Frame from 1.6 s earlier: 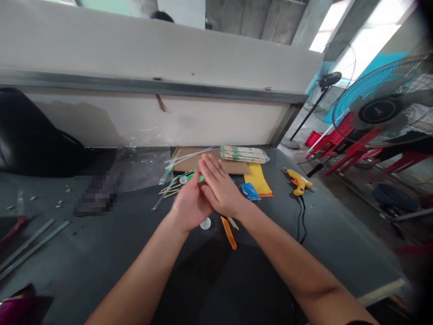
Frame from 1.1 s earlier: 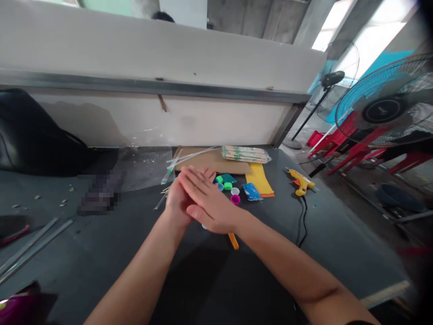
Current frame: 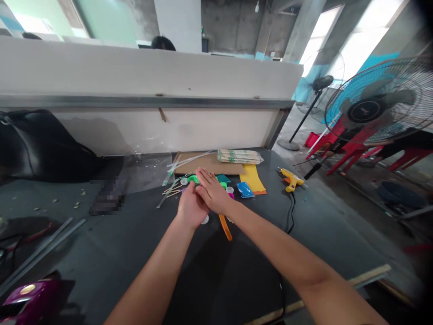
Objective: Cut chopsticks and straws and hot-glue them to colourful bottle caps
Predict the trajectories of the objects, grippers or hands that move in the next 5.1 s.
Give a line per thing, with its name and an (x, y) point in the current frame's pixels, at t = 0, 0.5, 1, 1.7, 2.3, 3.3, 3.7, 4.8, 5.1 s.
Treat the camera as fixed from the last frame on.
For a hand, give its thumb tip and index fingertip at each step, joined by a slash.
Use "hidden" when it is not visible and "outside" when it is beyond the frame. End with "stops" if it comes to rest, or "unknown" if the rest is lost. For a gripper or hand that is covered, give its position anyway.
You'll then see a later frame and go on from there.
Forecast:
small green clay ball: hidden hidden hidden (205, 195) hidden (203, 185) (202, 190) (189, 196) (190, 199)
left hand: (196, 180)/(206, 172) (193, 175)/(202, 166) (196, 180)/(208, 173) (202, 190)/(209, 185) (182, 175)/(201, 171) (202, 182)/(206, 191) (203, 182)/(206, 188) (188, 197)/(188, 193) (190, 202)/(194, 195)
right hand: (193, 193)/(191, 174) (193, 183)/(195, 168) (193, 194)/(190, 173) (207, 192)/(204, 170) (197, 201)/(189, 181) (199, 192)/(198, 183) (197, 195)/(199, 188) (226, 193)/(222, 185) (227, 193)/(222, 186)

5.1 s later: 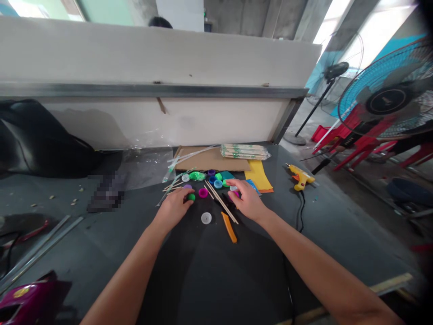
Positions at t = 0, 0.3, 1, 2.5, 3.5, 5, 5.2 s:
white bottle cap: (206, 218) (206, 218) (206, 218) (191, 204) stops
yellow hot glue gun: (300, 175) (300, 175) (300, 174) (234, 196) (224, 210) stops
left hand: (191, 200)/(195, 193) (189, 201)/(193, 192) (203, 227)/(201, 207) (195, 209)/(189, 201) (192, 210)/(190, 204) (189, 210)/(190, 203) (188, 210)/(190, 204)
right hand: (230, 192)/(226, 184) (233, 190)/(228, 180) (294, 179)/(301, 184) (233, 209)/(229, 205) (221, 223)/(221, 226) (221, 223)/(224, 230) (221, 223)/(224, 230)

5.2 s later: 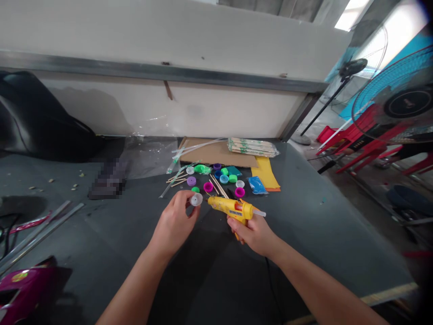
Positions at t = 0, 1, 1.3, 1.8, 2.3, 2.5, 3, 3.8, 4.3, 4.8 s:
white bottle cap: (196, 200) (197, 199) (197, 199) (196, 199) (198, 197) (199, 196) (203, 200) stops
yellow hot glue gun: (234, 209) (236, 209) (236, 208) (237, 209) (239, 208) (239, 208) (243, 211) (243, 209) (244, 209) (246, 205)
left hand: (194, 204)/(197, 197) (196, 205)/(197, 198) (197, 205)/(198, 197) (197, 205)/(197, 196) (199, 204)/(198, 190) (199, 203)/(199, 186) (201, 201)/(205, 195) (202, 202)/(206, 195) stops
right hand: (229, 220)/(231, 227) (231, 220)/(233, 227) (230, 219)/(232, 225) (231, 221)/(231, 226) (232, 221)/(233, 228) (232, 221)/(233, 228) (235, 223)/(231, 224) (235, 222)/(237, 232) (235, 223)/(236, 231) (239, 217)/(236, 224)

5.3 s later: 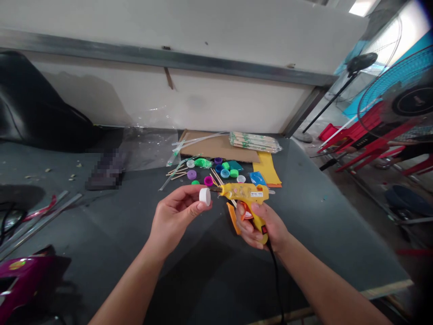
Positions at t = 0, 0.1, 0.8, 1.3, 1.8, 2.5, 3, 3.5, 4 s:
left hand: (204, 203)/(204, 190) (205, 203)/(204, 189) (206, 203)/(204, 190) (205, 201)/(204, 189) (205, 202)/(204, 190) (203, 201)/(203, 190) (204, 200)/(204, 190) (202, 193)/(206, 198) (198, 190)/(203, 196)
right hand: (252, 204)/(242, 215) (251, 204)/(242, 215) (249, 206)/(241, 217) (248, 206)/(241, 217) (248, 206)/(240, 216) (245, 208)/(237, 215) (246, 209)/(237, 215) (242, 210)/(237, 216) (240, 212)/(237, 217)

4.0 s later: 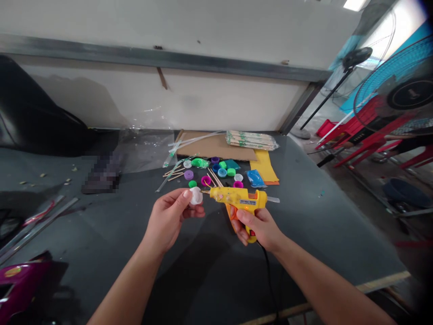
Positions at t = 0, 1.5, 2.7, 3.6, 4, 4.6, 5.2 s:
white bottle cap: (196, 196) (194, 192) (198, 192) (200, 161) stops
yellow hot glue gun: (242, 199) (243, 199) (243, 198) (233, 166) stops
left hand: (193, 191)/(199, 196) (192, 195)/(195, 187) (197, 199)/(195, 183) (202, 163)/(199, 157) (206, 165)/(203, 159) stops
right hand: (236, 211)/(233, 216) (236, 209)/(234, 215) (236, 207)/(233, 212) (227, 170)/(223, 175) (224, 174)/(221, 182) stops

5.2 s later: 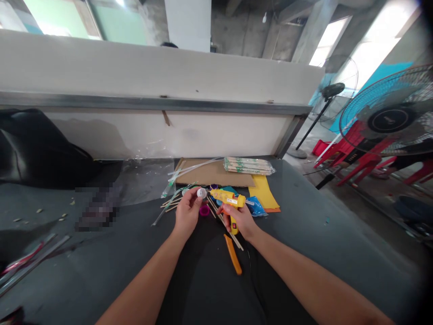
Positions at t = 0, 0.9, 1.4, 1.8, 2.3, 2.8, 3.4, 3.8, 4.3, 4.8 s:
right hand: (223, 204)/(219, 213) (224, 205)/(221, 214) (225, 204)/(222, 213) (225, 205)/(221, 214) (225, 205)/(222, 214) (226, 205)/(223, 213) (228, 203)/(224, 212) (228, 203)/(224, 211) (229, 203)/(225, 211) (231, 202)/(228, 208)

